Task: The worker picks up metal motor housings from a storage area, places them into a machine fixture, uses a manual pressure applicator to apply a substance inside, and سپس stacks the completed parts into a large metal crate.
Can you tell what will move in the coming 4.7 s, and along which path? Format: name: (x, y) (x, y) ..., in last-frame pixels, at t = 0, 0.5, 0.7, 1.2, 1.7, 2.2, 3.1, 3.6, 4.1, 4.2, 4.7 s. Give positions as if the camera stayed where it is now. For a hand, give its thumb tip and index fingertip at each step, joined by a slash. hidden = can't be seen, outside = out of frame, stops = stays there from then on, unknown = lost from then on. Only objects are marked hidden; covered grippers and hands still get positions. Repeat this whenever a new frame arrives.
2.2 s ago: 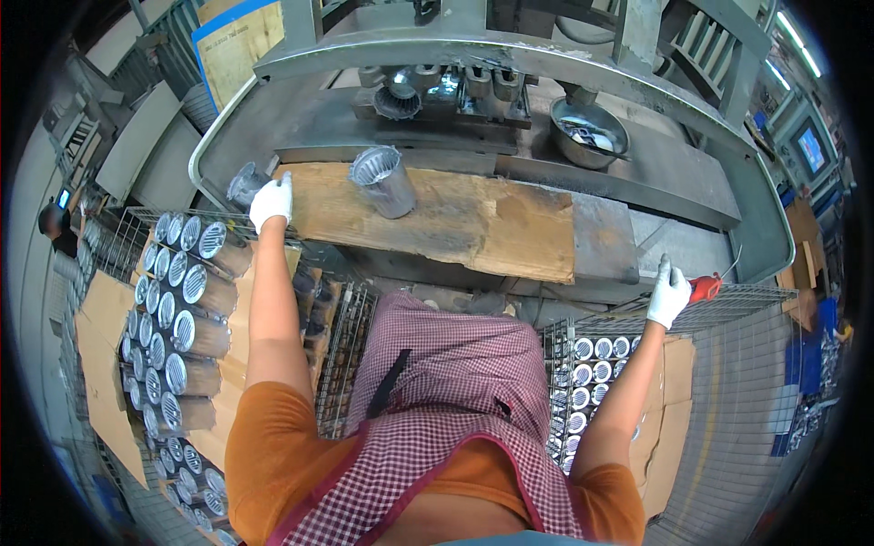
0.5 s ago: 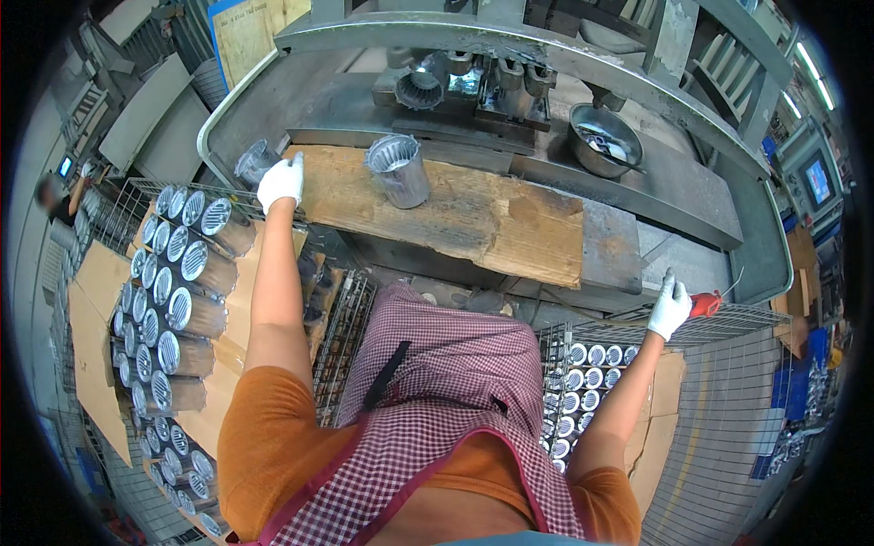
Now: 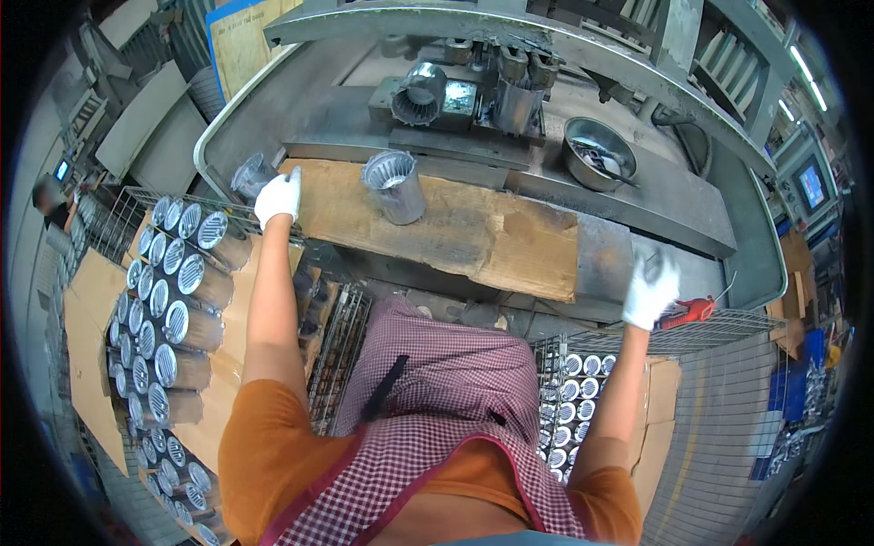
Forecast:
finned metal motor housing: (516, 104) (520, 97) (510, 135) (483, 210) (486, 216) (486, 216) (486, 216) (486, 216) (547, 232) (551, 237) (534, 233)
finned metal motor housing: (419, 96) (419, 96) (419, 96) (373, 89) (476, 92) (473, 100) stops
finned metal motor housing: (395, 187) (395, 187) (395, 187) (395, 187) (395, 187) (402, 182) (373, 96) (370, 98) (377, 97) stops
red air blow gun: (690, 313) (690, 313) (690, 313) (690, 313) (690, 313) (690, 313) (690, 313) (690, 313) (633, 300) (593, 310) (555, 297)
left hand: (296, 167)/(288, 181) (297, 171)/(289, 186) (311, 162)/(300, 174) (398, 93)/(384, 99) (478, 117)/(474, 106) (439, 170)/(401, 182) (406, 99)/(387, 98) (409, 119)/(378, 116) (546, 252)/(552, 211) (553, 254)/(565, 219) (536, 255)/(543, 223)
right hand: (640, 252)/(653, 248) (514, 93)/(529, 93) (509, 121)/(521, 119) (476, 221)/(492, 200) (465, 136)/(488, 142) (473, 126)/(488, 130) (671, 273)/(671, 279) (678, 270)/(693, 268) (617, 299)/(622, 298) (580, 308)/(587, 302) (534, 304)/(539, 306)

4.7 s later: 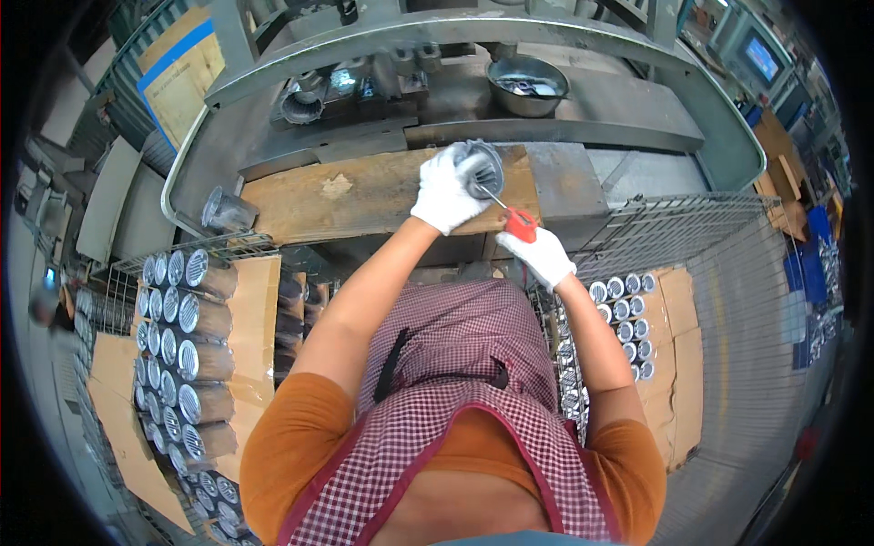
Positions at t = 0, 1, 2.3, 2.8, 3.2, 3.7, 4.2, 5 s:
finned metal motor housing: (477, 171) (423, 173) (419, 173) (419, 173) (419, 173) (419, 173) (419, 173) (495, 217)
red air blow gun: (520, 225) (631, 163) (669, 202) stops
dark-handled brush: (546, 94) (546, 94) (546, 94) (540, 89) (418, 55) (471, 18) (536, 76) (534, 92)
left hand: (489, 193)/(485, 160) (427, 184)/(408, 148) (254, 198)/(251, 214) (248, 194)/(247, 208) (248, 194)/(248, 208) (247, 194)/(247, 207) (332, 179)/(313, 161) (491, 268)/(476, 236)
right hand: (502, 238)/(511, 240) (611, 166)/(621, 173) (631, 176)/(636, 189) (548, 96)/(560, 93) (453, 67)/(458, 59) (500, 26)/(510, 26) (549, 89)/(562, 90) (551, 225)/(552, 214)

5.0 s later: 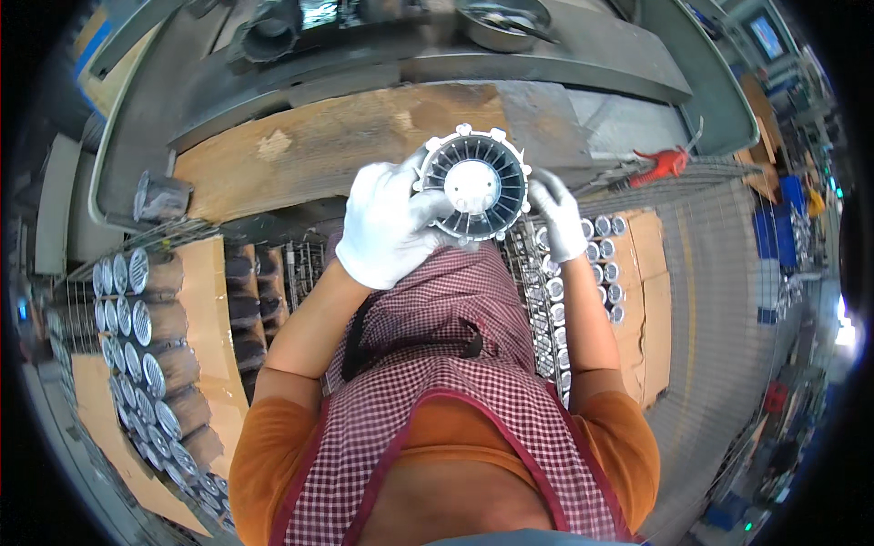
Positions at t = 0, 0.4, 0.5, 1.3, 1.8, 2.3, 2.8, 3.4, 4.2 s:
finned metal motor housing: (471, 184) (579, 225) (593, 245) (583, 361) (604, 369) (590, 364) (593, 361) hidden hidden
left hand: (466, 247)/(448, 210) (556, 291)/(569, 218) (578, 266)/(596, 183) (602, 129)/(591, 117) (577, 106)/(562, 91) (591, 103)/(576, 96) (583, 102)/(566, 91) (625, 179)/(611, 165) (427, 150)/(417, 136)
right hand: (531, 183)/(531, 167) (618, 282)/(585, 209) (621, 303)/(598, 250) (585, 360)/(588, 370) (602, 361)/(613, 378) (582, 362)/(585, 363) (584, 360)/(587, 364) (631, 207)/(657, 193) (616, 136)/(623, 138)

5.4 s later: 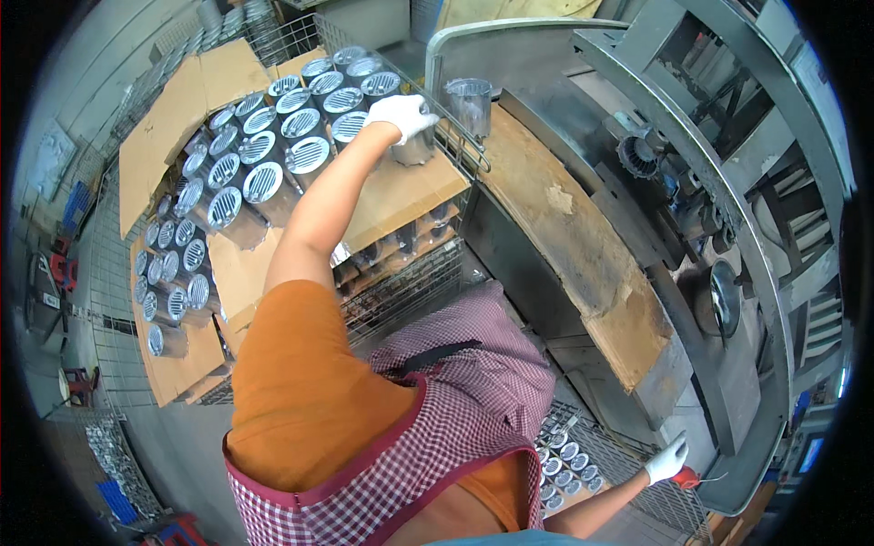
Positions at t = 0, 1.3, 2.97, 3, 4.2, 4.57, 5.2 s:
finned metal motor housing: (414, 136) (393, 184) (521, 139) stops
left hand: (438, 120)/(419, 112) (426, 174)/(400, 139) (572, 214)/(570, 190) (572, 213)/(571, 187) (572, 217)/(570, 192) stops

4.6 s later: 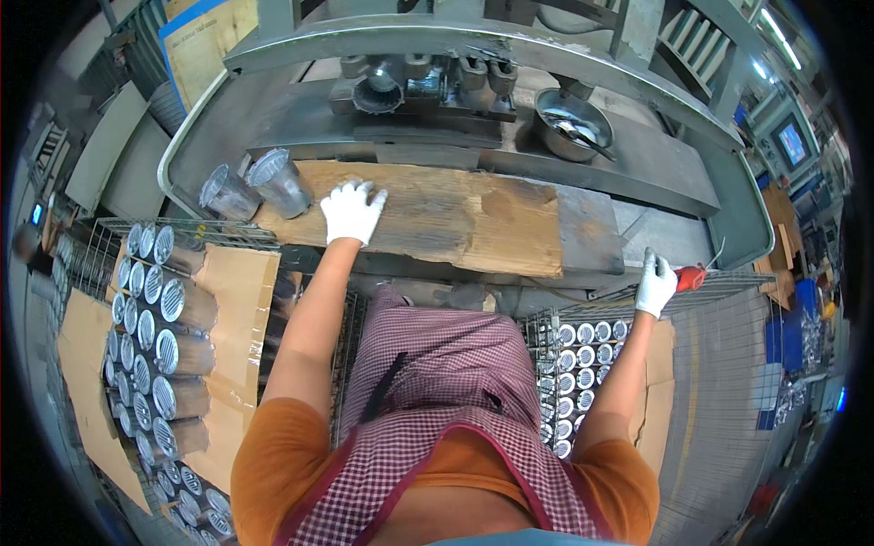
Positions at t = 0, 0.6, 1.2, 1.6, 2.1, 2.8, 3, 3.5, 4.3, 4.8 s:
finned metal motor housing: (467, 85) (467, 85) (467, 85) (480, 68) (435, 181) (447, 198) stops
finned metal motor housing: (380, 87) (380, 87) (380, 87) (380, 87) (351, 79) (435, 73) (441, 64) (439, 81) stops
finned metal motor housing: (280, 183) (280, 183) (280, 183) (280, 183) (280, 183) (280, 183) (280, 183) (288, 182) (337, 87) (339, 90)
left hand: (382, 192)/(363, 176) (383, 194)/(367, 177) (388, 196)/(372, 183) (388, 197)/(375, 185) (392, 102)/(363, 99) (440, 105)/(426, 94) (448, 89)/(434, 76) (311, 156)/(282, 166) (366, 89)/(348, 88) (376, 114)/(337, 107)
right hand: (650, 250)/(651, 259) (650, 250)/(653, 258) (601, 191)/(605, 185) (486, 71)/(498, 70) (434, 193)/(447, 187) (440, 130)/(458, 130) (438, 113)/(460, 115) (440, 110)/(459, 110) (649, 243)/(652, 246) (660, 243)/(678, 240)

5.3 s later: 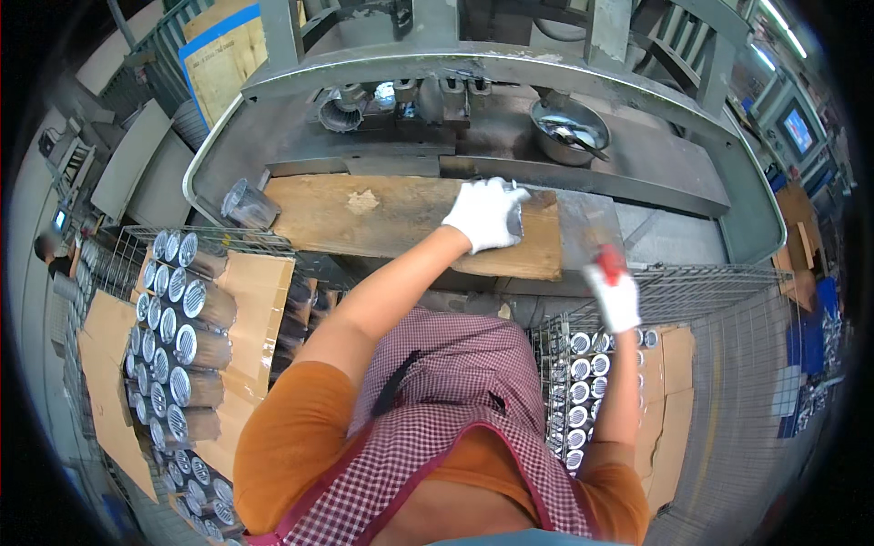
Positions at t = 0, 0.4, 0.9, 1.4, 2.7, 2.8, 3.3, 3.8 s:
finned metal motor housing: (507, 214) (502, 217) (489, 217) (472, 210) (431, 210) stops
red air blow gun: (609, 263) (543, 264) (527, 263) (516, 260) (693, 277) stops
left hand: (516, 235)/(519, 195) (511, 238)/(516, 203) (495, 240)/(495, 204) (486, 234)/(469, 195) (370, 198)/(355, 189) (374, 205)/(361, 201) (380, 202)/(367, 197) (379, 207)/(371, 205)
right hand: (591, 270)/(603, 262) (525, 275)/(535, 279) (514, 276)/(534, 274) (503, 274)/(514, 266) (657, 243)/(659, 249) (657, 244)/(660, 250) (658, 237)/(663, 241) (578, 139)/(584, 136)

